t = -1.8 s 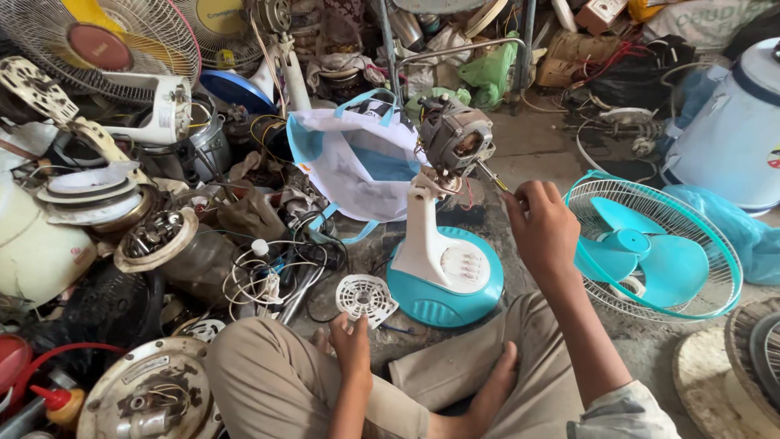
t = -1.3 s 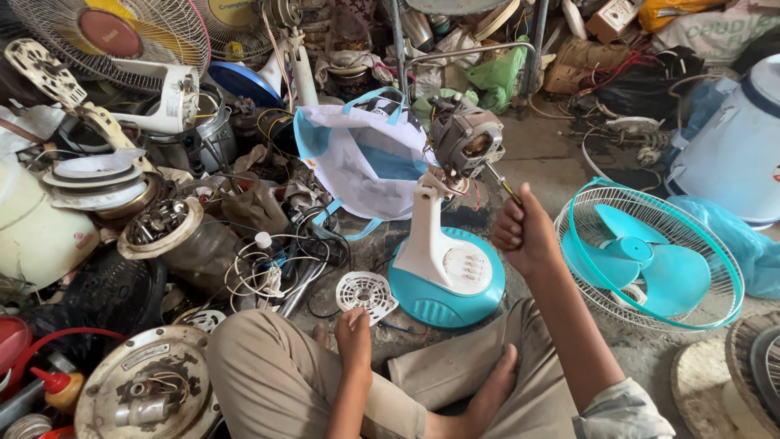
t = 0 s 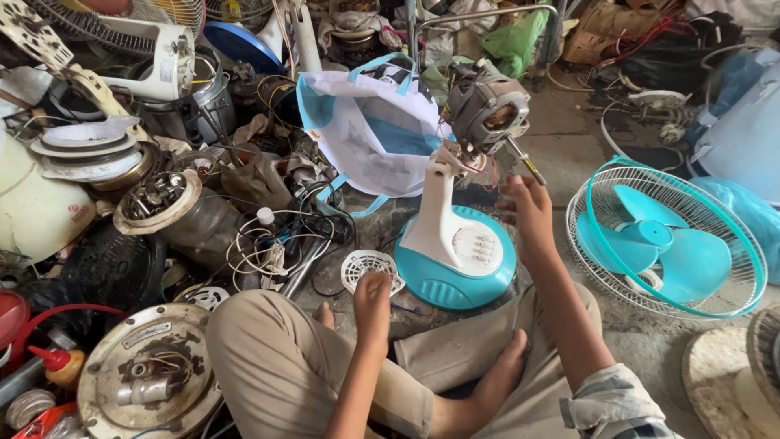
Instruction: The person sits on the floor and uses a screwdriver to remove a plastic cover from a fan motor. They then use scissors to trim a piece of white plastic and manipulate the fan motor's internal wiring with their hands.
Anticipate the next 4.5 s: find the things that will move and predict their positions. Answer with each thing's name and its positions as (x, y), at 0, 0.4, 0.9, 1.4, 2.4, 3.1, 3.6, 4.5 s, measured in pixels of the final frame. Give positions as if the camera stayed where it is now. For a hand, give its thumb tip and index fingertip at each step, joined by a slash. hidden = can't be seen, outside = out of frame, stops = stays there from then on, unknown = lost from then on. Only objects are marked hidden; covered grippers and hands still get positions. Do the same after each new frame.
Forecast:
teal and white table fan body with exposed motor: (444, 207) (442, 203) (451, 192) (449, 172) (475, 233) (475, 235) (473, 183) (473, 183)
bundle of thin red wires: hidden hidden (447, 122) (422, 125) (414, 99) (467, 111) (433, 105) hidden
left hand: (386, 279)/(386, 275) (415, 180)/(420, 178) (428, 132)/(431, 133) (407, 139)/(409, 143) (405, 83)/(414, 90) (400, 79)/(434, 77) (414, 90)/(423, 68) outside
right hand: (518, 182)/(509, 182) (488, 145)/(486, 143) (431, 156)/(429, 146) (423, 166)/(472, 149) (482, 219)/(479, 201) (487, 224)/(481, 208) (472, 136)/(481, 126) (529, 120)/(533, 98)

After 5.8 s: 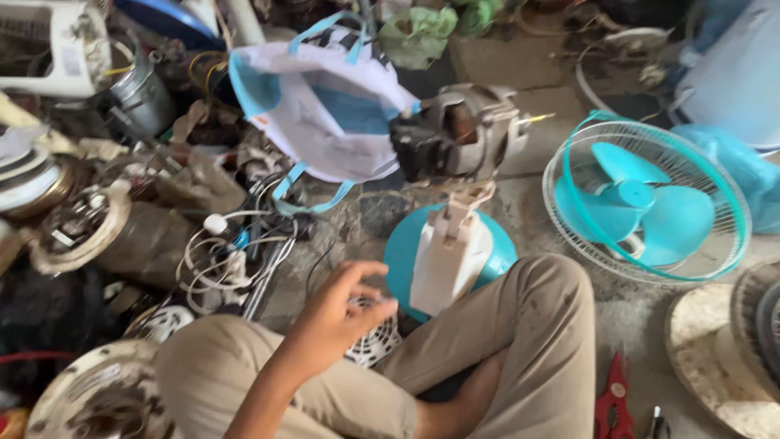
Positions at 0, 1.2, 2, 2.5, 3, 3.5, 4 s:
teal and white table fan body with exposed motor: (456, 229) (428, 223) (442, 221) (443, 221) (430, 225) (413, 221) (421, 217)
left hand: (396, 308)/(389, 273) (431, 209)/(434, 203) (422, 201)/(423, 197) (423, 199)/(422, 197) (427, 181)/(427, 155) (419, 183)/(414, 148) (407, 169)/(405, 141)
right hand: (548, 362)/(542, 341) (515, 327)/(549, 294) stops

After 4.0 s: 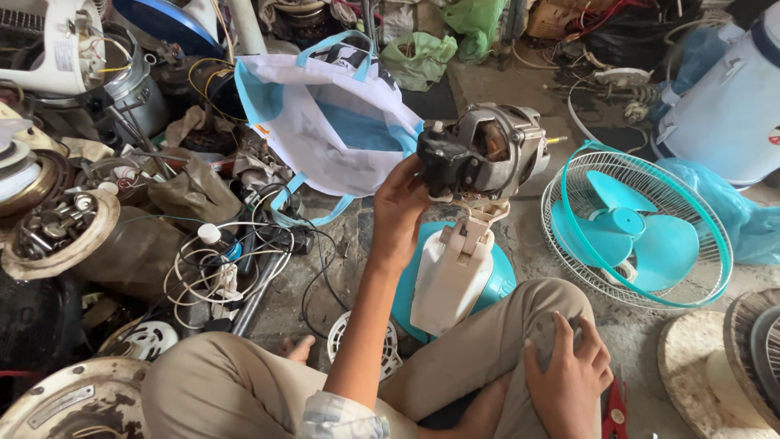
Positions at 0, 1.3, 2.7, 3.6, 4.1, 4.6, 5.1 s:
teal and white table fan body with exposed motor: (468, 240) (472, 244) (448, 241) (465, 248) (466, 251) (468, 249) (472, 244)
left hand: (429, 188)/(425, 160) (450, 191)/(453, 174) (412, 167)/(414, 140) (470, 114)/(454, 138) (435, 145)/(429, 137) (439, 129)/(429, 140) (429, 121)/(434, 140)

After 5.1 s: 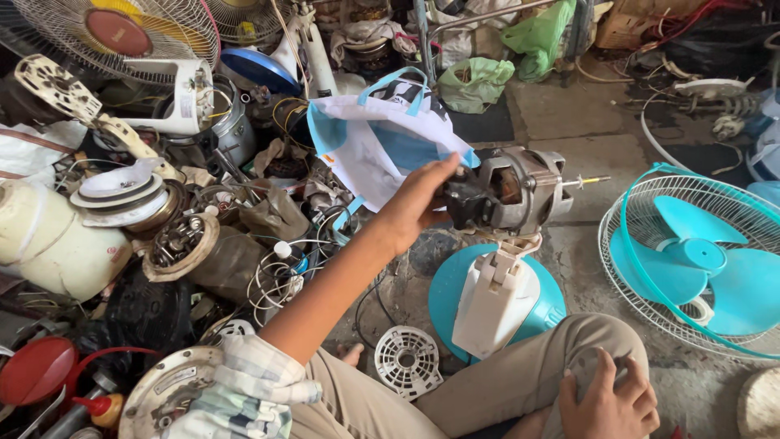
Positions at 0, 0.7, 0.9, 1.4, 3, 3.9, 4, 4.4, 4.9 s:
teal and white table fan body with exposed motor: (502, 271) (503, 274) (507, 273) (490, 259) (477, 248) (475, 272) stops
black power cord with blue tape: (370, 293) (370, 293) (370, 293) (370, 293) (385, 307) (417, 335) (420, 344) (446, 432) (509, 296)
left hand: (451, 159)/(460, 174) (460, 164)/(462, 178) (438, 149)/(457, 173) (486, 385)/(492, 400) (452, 335)/(441, 338) (224, 267)/(232, 269) (259, 271)/(268, 271) (315, 331)/(320, 325) (301, 293)/(323, 293)
right hand: (566, 377)/(602, 353) (571, 378)/(606, 352) (572, 382)/(611, 356) (594, 421)/(634, 399) (462, 273)/(486, 244) (579, 402)/(572, 378) (568, 408)/(566, 371) outside unknown

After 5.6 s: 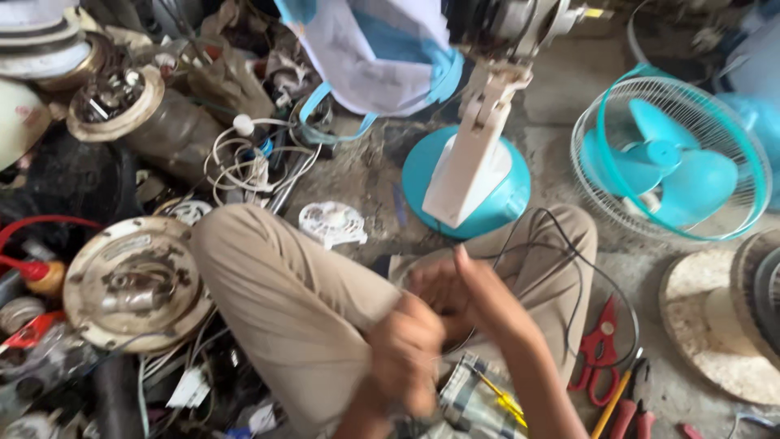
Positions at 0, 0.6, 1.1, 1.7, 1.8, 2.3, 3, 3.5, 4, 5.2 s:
black power cord with blue tape: (555, 250) (477, 288) (471, 279) (448, 266) (447, 266) (475, 268) (471, 301) (445, 268) (455, 260) (524, 295)
left hand: (390, 336)/(399, 328) (425, 350)/(441, 371) (419, 338)/(430, 364) (406, 325)/(417, 355) (403, 326)/(416, 357) (414, 329)/(426, 364) (357, 317)/(384, 346) (302, 254)/(312, 276) (309, 231)/(309, 253) (452, 243)/(445, 223)
right hand: (456, 248)/(432, 266) (516, 216)/(503, 227) (514, 182)/(503, 190) (486, 161)/(476, 167) (492, 162)/(480, 168) (523, 168)/(509, 175) (690, 119)/(674, 141) (635, 206)/(640, 196) (615, 241)/(596, 226) (564, 236)/(580, 213)

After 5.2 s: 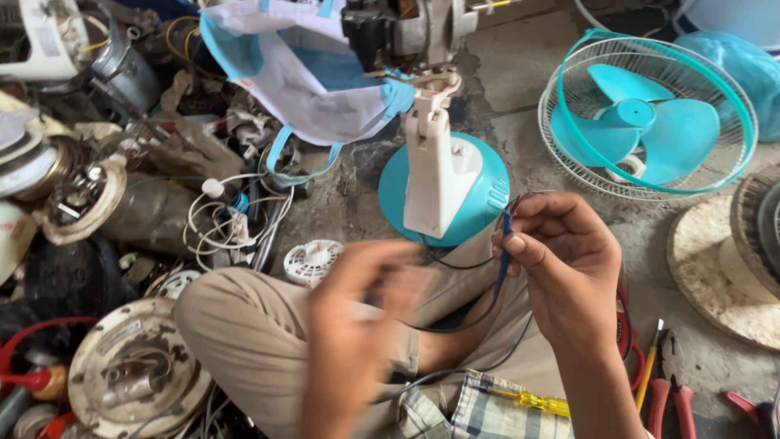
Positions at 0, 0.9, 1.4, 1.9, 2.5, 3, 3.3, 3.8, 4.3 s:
black power cord with blue tape: (487, 311) (479, 264) (505, 242) (499, 237) (492, 232) (480, 237) (489, 241) (482, 234) (481, 242)
left hand: (398, 276)/(388, 254) (469, 232)/(474, 231) (515, 255)/(496, 238) (488, 233)/(490, 238) (463, 222)/(469, 211) (461, 221)/(429, 229) (462, 226)/(431, 237) (441, 234)/(427, 217) (474, 231)/(470, 229)
right hand: (515, 238)/(527, 210) (551, 213)/(532, 225) (577, 221)/(565, 231) (548, 216)/(531, 223) (487, 256)/(510, 238) (491, 239)/(489, 239) (512, 238)/(500, 252) (502, 247)/(486, 250) (479, 250)/(496, 233)

